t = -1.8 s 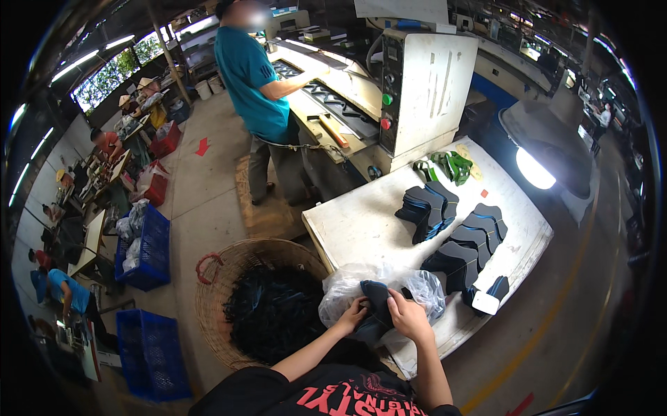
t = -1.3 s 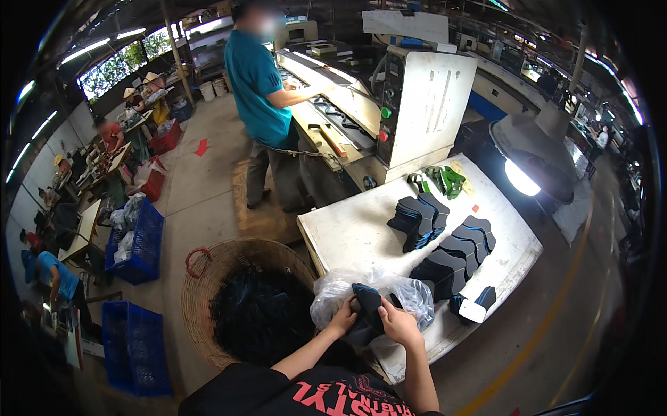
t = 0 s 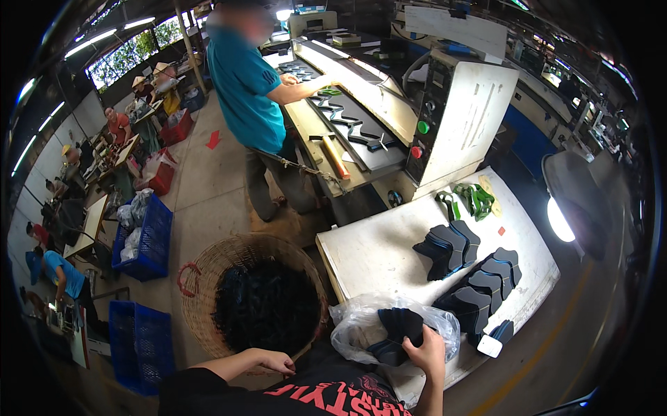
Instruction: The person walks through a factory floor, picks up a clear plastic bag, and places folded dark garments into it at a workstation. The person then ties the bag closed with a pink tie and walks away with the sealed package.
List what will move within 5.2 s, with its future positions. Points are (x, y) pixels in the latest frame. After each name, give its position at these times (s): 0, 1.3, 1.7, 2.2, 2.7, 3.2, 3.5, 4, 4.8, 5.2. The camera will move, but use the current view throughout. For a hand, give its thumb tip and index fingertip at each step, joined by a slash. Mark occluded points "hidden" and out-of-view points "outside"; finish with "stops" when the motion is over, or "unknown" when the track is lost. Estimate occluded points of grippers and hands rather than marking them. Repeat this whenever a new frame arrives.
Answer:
clear plastic bag: (391, 328) (391, 328) (400, 319) (388, 300) (387, 306) (392, 310) (395, 313) (395, 306) (394, 314) (393, 306)
stack of dark fabric pieces: (399, 333) (402, 326) (405, 324) (394, 316) (397, 314) (402, 313) (405, 316) (387, 286) (397, 302) (411, 289)
left hand: (295, 374)/(292, 375) (379, 318)/(385, 321) (382, 317)/(390, 302) (368, 286)/(372, 270) (350, 317)/(370, 286) (364, 318)/(374, 294) (370, 326)/(373, 322) (369, 304)/(374, 299) (363, 317)/(380, 289) (340, 308)/(369, 284)
right hand: (404, 340)/(416, 330) (401, 332)/(413, 313) (407, 330)/(419, 313) (393, 316)/(410, 304) (398, 314)/(413, 306) (408, 321)/(423, 310) (408, 352)/(412, 343) (370, 290)/(379, 280) (376, 322)/(379, 323) (388, 315)/(389, 317)

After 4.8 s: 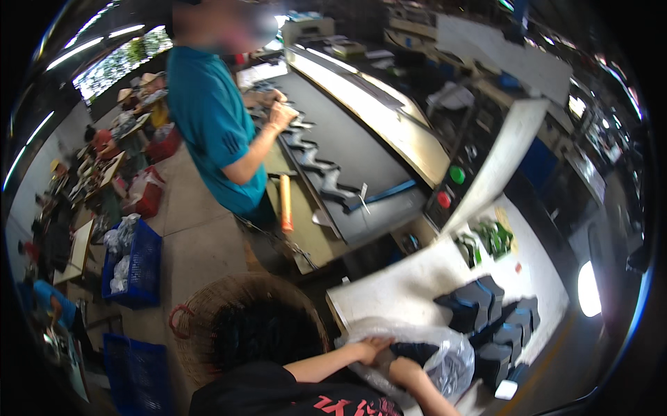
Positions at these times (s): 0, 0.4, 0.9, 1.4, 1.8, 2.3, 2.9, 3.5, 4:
stack of dark fabric pieces: (415, 356) (430, 345) (433, 353) (433, 353) (415, 356) (404, 378) stops
stack of dark fabric pieces: (492, 362) (492, 362) (492, 362) (492, 362) (492, 362) (492, 362) (485, 355) (510, 378) (399, 361)
left hand: (376, 368)/(393, 337) (353, 363)/(382, 336) (371, 360)/(386, 333) (350, 378)/(373, 360) (344, 372)/(371, 338) (361, 369)/(373, 340) (384, 363)/(396, 351) (389, 348)/(399, 339) (379, 359)/(386, 360)
right hand: (393, 375)/(394, 375) (405, 368)/(405, 368) (390, 375)/(394, 378) (371, 401)/(379, 403) (390, 366)/(409, 353) (406, 411)/(396, 394) (484, 370)/(503, 352) (525, 386)/(549, 377) (417, 375)/(435, 369)

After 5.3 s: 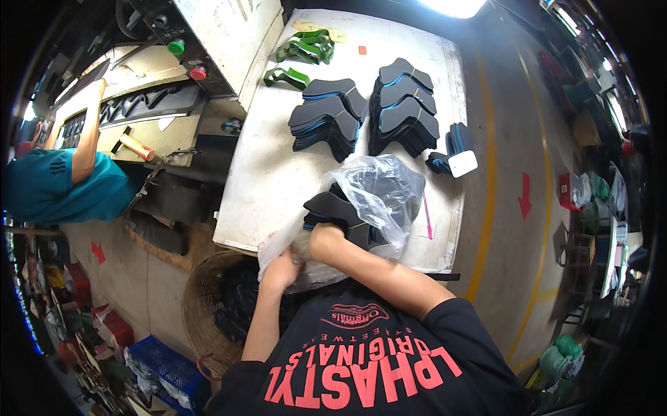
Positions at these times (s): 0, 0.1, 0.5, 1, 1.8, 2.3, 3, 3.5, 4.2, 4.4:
clear plastic bag: (349, 216) (347, 218) (346, 214) (351, 212) (326, 202) (326, 164) (337, 173) (322, 155) (307, 146) (307, 140)
stack of dark fabric pieces: (336, 216) (338, 215) (311, 74) stops
stack of dark fabric pieces: (404, 125) (404, 125) (404, 125) (398, 138) (395, 137) (292, 176) (290, 175) (286, 151) (300, 167) (302, 168)
left hand: (303, 265)/(286, 234) (300, 260)/(284, 231) (294, 224)/(262, 190) (318, 250)/(321, 240) (292, 214)/(277, 205) (244, 165)/(252, 173) (288, 235)/(295, 222) (222, 174)/(233, 167) (235, 175)/(225, 129) (228, 178)/(218, 130)
right hand: (318, 259)/(319, 250) (319, 257)/(319, 252) (367, 173)/(350, 160) (414, 141)/(405, 109) (402, 117)/(414, 95) (286, 164)/(289, 132) (276, 206)/(280, 204) (276, 183)/(268, 182) (293, 190)/(286, 169) (294, 188)/(288, 167)

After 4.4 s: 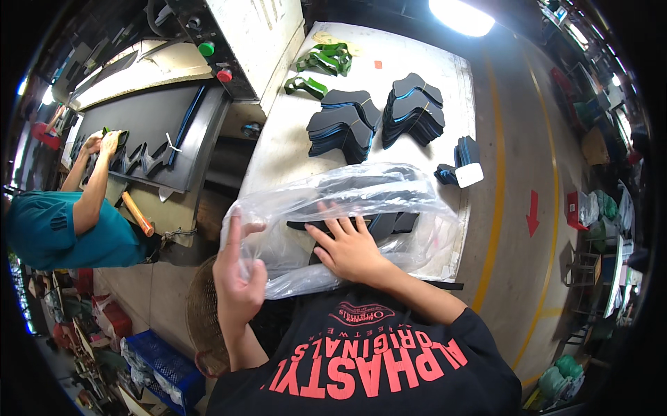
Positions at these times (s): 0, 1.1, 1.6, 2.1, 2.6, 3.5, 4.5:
clear plastic bag: (339, 227) (327, 228) (319, 240) (350, 235) (347, 218) (330, 233) (352, 228)
stack of dark fabric pieces: (414, 114) (413, 134) (440, 165) (319, 232) (291, 240) (358, 220) (345, 222)
left hand: (254, 269)/(235, 211) (260, 256)/(238, 210) (263, 252)/(240, 200) (277, 281)/(248, 221) (256, 265)/(234, 207) (264, 261)/(235, 197) (281, 271)/(247, 196)
right hand: (318, 251)/(311, 226) (431, 139)/(421, 119) (453, 174)/(470, 144) (334, 231)/(331, 213) (290, 260)/(294, 220) (385, 217)/(385, 190) (356, 245)/(377, 197)

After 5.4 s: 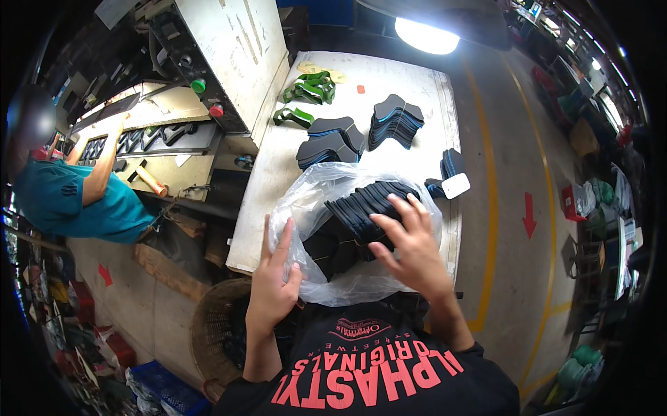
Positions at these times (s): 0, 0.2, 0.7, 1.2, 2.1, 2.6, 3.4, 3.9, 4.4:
clear plastic bag: (352, 231) (357, 240) (366, 234) (359, 230) (373, 210) stops
stack of dark fabric pieces: (396, 122) (396, 122) (396, 122) (396, 122) (397, 123) (400, 121) (407, 127) (412, 105) (367, 132)
left hand: (292, 269)/(284, 221) (290, 260)/(280, 234) (377, 247)/(362, 210) (349, 246)/(333, 204) (307, 257)/(280, 245) (316, 263)/(287, 247) (316, 264)/(287, 248) (315, 264)/(287, 246) (276, 256)/(267, 218)
right hand: (376, 246)/(377, 218) (444, 207)/(445, 189) (431, 154)/(427, 154) (440, 149)/(433, 149) (422, 129)/(422, 119) (405, 125)/(413, 96) (413, 126)/(419, 106) (422, 114)/(430, 91) (393, 134)/(405, 91)

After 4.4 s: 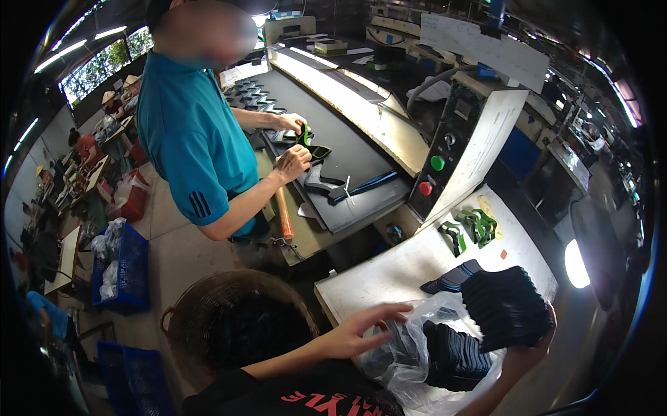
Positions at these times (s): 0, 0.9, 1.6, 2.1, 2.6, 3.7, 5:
clear plastic bag: (432, 354) (432, 354) (432, 354) (442, 339) (437, 349) (441, 353) (428, 348)
stack of dark fabric pieces: (505, 309) (390, 353) (422, 361) (459, 373) (458, 376) (409, 337) (414, 345)
left hand: (391, 339)/(408, 309) (327, 382)/(367, 366) (386, 338)/(406, 348) (400, 357)/(402, 349) (395, 351)/(400, 343) (363, 343)/(379, 328) (381, 321)/(391, 337)
right hand: (518, 324)/(546, 305) (406, 394)/(434, 355) (423, 407)/(449, 372) (463, 411)/(489, 371) (465, 398)/(485, 379) (417, 369)/(445, 345) (470, 329)/(465, 304)

